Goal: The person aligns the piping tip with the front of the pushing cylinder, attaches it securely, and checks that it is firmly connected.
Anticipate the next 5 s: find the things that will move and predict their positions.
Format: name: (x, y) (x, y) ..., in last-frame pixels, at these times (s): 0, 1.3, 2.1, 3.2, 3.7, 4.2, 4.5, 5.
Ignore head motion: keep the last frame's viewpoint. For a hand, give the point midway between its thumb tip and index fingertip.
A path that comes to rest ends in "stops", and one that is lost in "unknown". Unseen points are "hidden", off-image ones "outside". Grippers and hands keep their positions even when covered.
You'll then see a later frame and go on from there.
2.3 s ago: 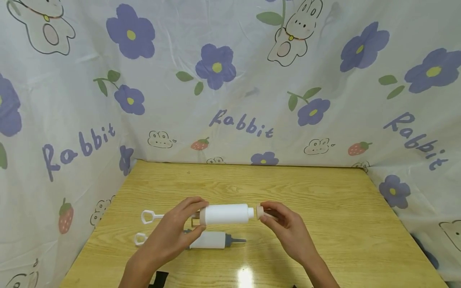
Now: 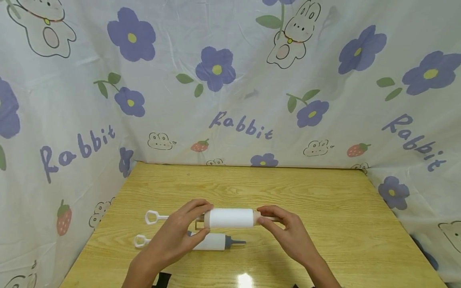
white piping cylinder with beige collar and plunger: (230, 218) (229, 219) (230, 219) (230, 218) (233, 217) (234, 220) (232, 215) (223, 204)
beige piping tip: (259, 218) (259, 218) (260, 218) (260, 220) (262, 219) (263, 221) (260, 216) (249, 204)
left hand: (207, 218) (207, 217) (207, 218) (205, 216) (212, 215) (227, 219) (225, 215) (215, 204)
right hand: (250, 213) (249, 214) (248, 215) (247, 218) (250, 217) (250, 218) (252, 213) (261, 209)

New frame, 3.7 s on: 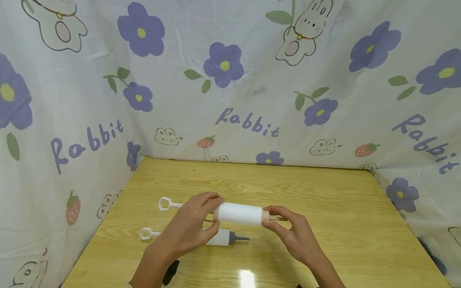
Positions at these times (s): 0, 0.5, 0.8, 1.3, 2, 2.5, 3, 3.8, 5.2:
white piping cylinder with beige collar and plunger: (238, 214) (239, 216) (237, 212) (228, 200) (222, 196) (219, 197) (217, 198) (215, 202) (213, 207)
beige piping tip: (267, 217) (268, 218) (265, 214) (254, 201) (246, 196) (243, 197) (241, 198) (238, 202) (235, 208)
left hand: (217, 211) (232, 216) (230, 211) (220, 201) (214, 196) (211, 197) (211, 197) (209, 201) (207, 205)
right hand: (254, 214) (255, 215) (257, 210) (266, 207) (265, 209) (264, 210) stops

